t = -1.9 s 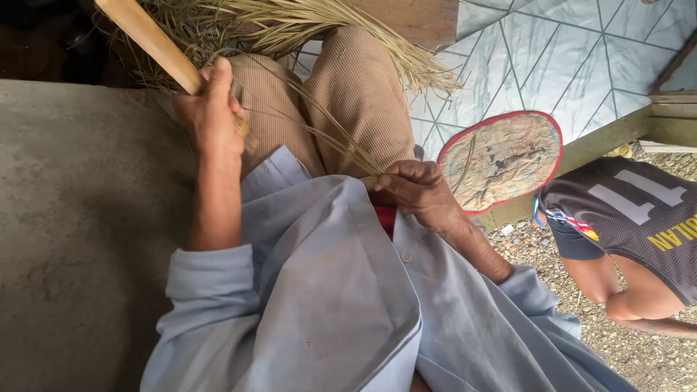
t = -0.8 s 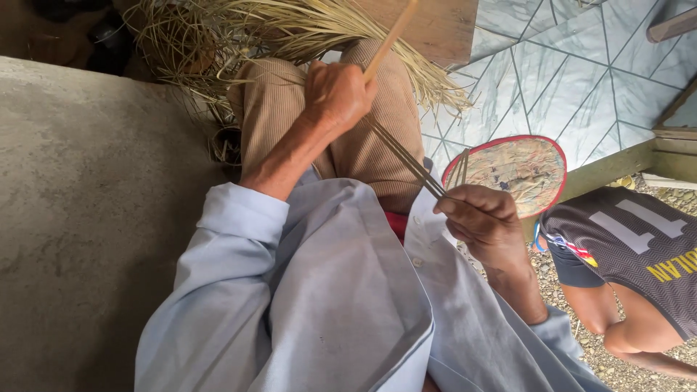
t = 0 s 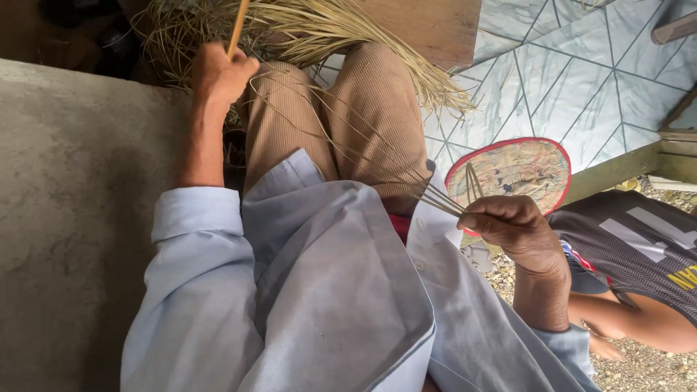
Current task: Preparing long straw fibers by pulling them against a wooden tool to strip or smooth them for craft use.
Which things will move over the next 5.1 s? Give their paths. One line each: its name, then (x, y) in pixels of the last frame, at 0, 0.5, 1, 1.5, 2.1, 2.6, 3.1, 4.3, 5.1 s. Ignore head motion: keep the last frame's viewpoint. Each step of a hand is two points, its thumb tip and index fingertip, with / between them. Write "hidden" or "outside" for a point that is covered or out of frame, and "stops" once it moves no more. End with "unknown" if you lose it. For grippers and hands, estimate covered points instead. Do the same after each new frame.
flat bamboo scraper: (233, 46) (232, 43) (117, 28) (184, 20) (211, 28) outside (318, 57) hidden hidden
small bunch of straw strands: (348, 136) (347, 128) (313, 107) (344, 82) (358, 76) (305, 77) (358, 104) (281, 108) (400, 87)
left hand: (252, 65)/(248, 64) (234, 67)/(223, 62) (143, 17)/outside (223, 45)/(216, 23) (236, 61)/(240, 45) outside (337, 89)/(326, 86) (44, 24)/(33, 28) (357, 103)/(357, 92)
right hand: (464, 220)/(462, 227) (475, 211)/(470, 216) (468, 192)/(466, 198) (493, 166)/(492, 170) (493, 158)/(485, 162) (476, 165)/(476, 171) (419, 136)/(405, 114) (450, 111)/(453, 93) (471, 112)/(475, 75)

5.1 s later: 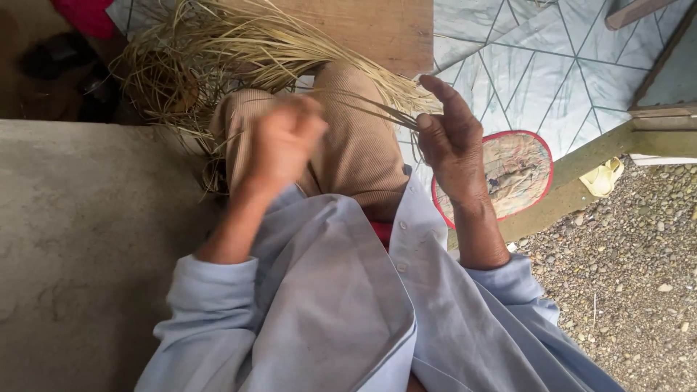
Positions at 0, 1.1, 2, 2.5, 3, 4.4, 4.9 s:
flat bamboo scraper: hidden (422, 136) (223, 70) (276, 131) (268, 97) (284, 78) (304, 90)
small bunch of straw strands: (354, 100) (311, 126) (336, 137) (329, 136) (313, 131) (320, 152) (335, 152)
left hand: (321, 120)/(320, 109) (429, 147)/(408, 155) (238, 69)/(231, 90) (307, 118)/(297, 136) (285, 83)/(299, 97) (297, 82)/(291, 111) (319, 97)/(302, 132)
right hand: (422, 115)/(422, 81) (412, 163)/(416, 183) (509, 196)/(504, 192) (372, 150)/(372, 164) (341, 156)/(346, 177) (388, 215)/(392, 228) (447, 162)/(449, 137)

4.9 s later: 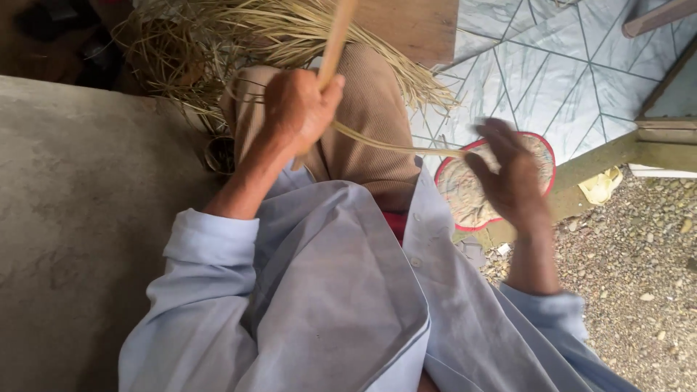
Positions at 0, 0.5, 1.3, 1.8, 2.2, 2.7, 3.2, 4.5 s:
flat bamboo scraper: (329, 68) (393, 104) (234, 35) (334, 128) (330, 119) (331, 123) (324, 126) (239, 87)
small bunch of straw strands: (354, 135) (292, 110) (296, 109) (359, 119) (355, 114) (357, 109) (349, 105) (323, 114)
left hand: (344, 76)/(322, 111) (398, 118)/(378, 128) (246, 33)/(229, 53) (373, 139)/(365, 151) (373, 126)/(361, 140) (385, 140)/(376, 137) (371, 140)/(366, 130) (277, 79)/(269, 83)
right hand: (468, 154)/(472, 129) (374, 144)/(377, 159) (410, 184)/(414, 203) (381, 152)/(376, 158) (376, 151)/(371, 156) (375, 143)/(370, 151) (370, 140)/(366, 150) (358, 155)/(355, 167)

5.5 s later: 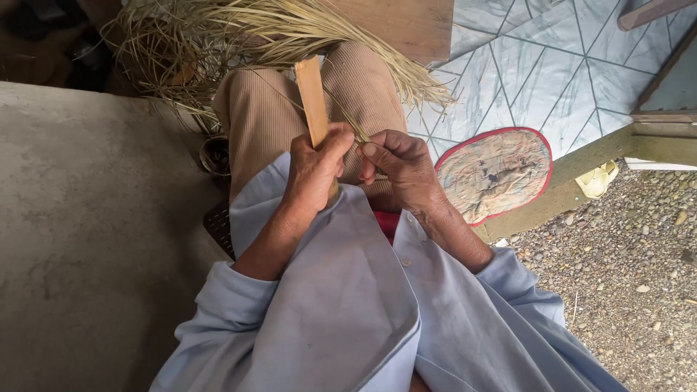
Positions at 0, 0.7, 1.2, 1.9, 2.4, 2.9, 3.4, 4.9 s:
flat bamboo scraper: (317, 125) (328, 129) (323, 123) (324, 115) (301, 101) (198, 49) (411, 131) (394, 165)
small bunch of straw strands: (340, 109) (349, 110) (342, 112) (349, 104) (332, 98) (310, 115) (308, 109) (310, 106)
left hand: (352, 133)/(351, 132) (370, 140)/(368, 133) (351, 131)/(348, 134) (359, 125)/(354, 124) (333, 102)/(331, 111) (240, 46)/(234, 50) (411, 135)/(397, 138) (407, 153)/(412, 134)
right hand: (362, 145)/(359, 153) (366, 142)/(364, 156) (359, 146)/(355, 158) (362, 138)/(356, 145) (353, 144)/(348, 153) (375, 170)/(378, 186) (405, 163)/(409, 175) (413, 150)/(417, 151)

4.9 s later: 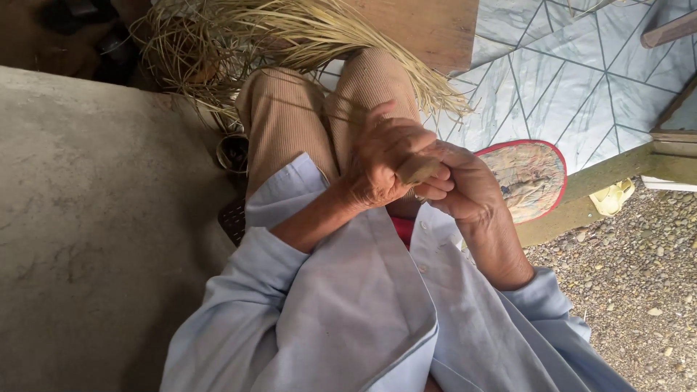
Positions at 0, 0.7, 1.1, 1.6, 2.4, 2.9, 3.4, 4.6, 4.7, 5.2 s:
flat bamboo scraper: (412, 170) (226, 13) (410, 122) (362, 52) (434, 140) (329, 40) (388, 88) (258, 12) (243, 14) (387, 151)
small bunch of straw strands: (332, 109) (319, 102) (326, 107) (373, 126) (334, 114) (372, 124) (388, 134) (464, 218) (468, 165) (325, 106)
left hand: (426, 158)/(432, 140) outside/(234, 18) (427, 138)/(397, 148) (367, 55)/(354, 80) (444, 148)/(412, 158) (335, 42)/(321, 60) (396, 101)/(376, 110) (268, 11)/(259, 40) (259, 0)/(265, 35) (425, 140)/(418, 136)
right hand: (430, 156)/(435, 157) (430, 211)/(432, 228) (417, 175)/(420, 188) (423, 188)/(424, 201) (424, 172)/(448, 187) (469, 219)/(469, 224) (405, 141)/(411, 116) (502, 257)/(498, 237) (492, 203)/(524, 222) (419, 154)/(425, 164)

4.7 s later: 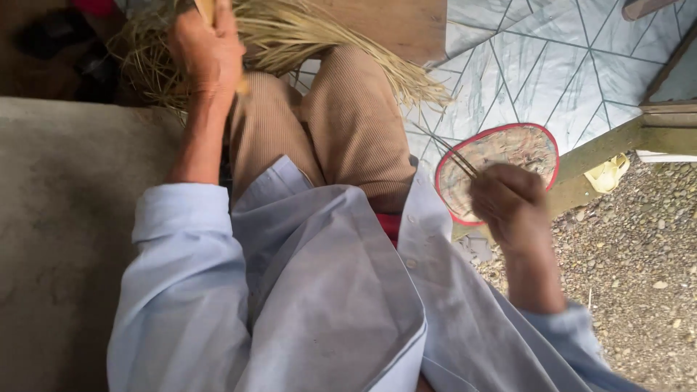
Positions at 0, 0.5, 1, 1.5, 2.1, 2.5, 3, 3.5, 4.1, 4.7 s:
flat bamboo scraper: (207, 15) (361, 143) (225, 11) (414, 120) (251, 5) (393, 146) (263, 25) (348, 102) (261, 77) (163, 50)
small bunch of straw strands: (446, 150) (294, 102) (328, 110) (326, 86) (349, 125) (349, 71) (364, 120) (323, 94) (278, 66) (296, 85)
left hand: outside/(232, 35) (398, 128)/(392, 125) outside/(241, 18) (419, 134)/(407, 140) outside/(265, 23) (421, 132)/(411, 134) (280, 5)/(284, 32) (386, 109)/(385, 112) unknown
right hand: (473, 187)/(505, 204) (395, 143)/(402, 153) (403, 191)/(395, 205) (408, 150)/(424, 169) (430, 191)/(430, 204) (416, 136)/(424, 151) (413, 170)/(415, 187) (442, 121)/(439, 121) (470, 137)/(464, 146) (401, 138)/(397, 145)

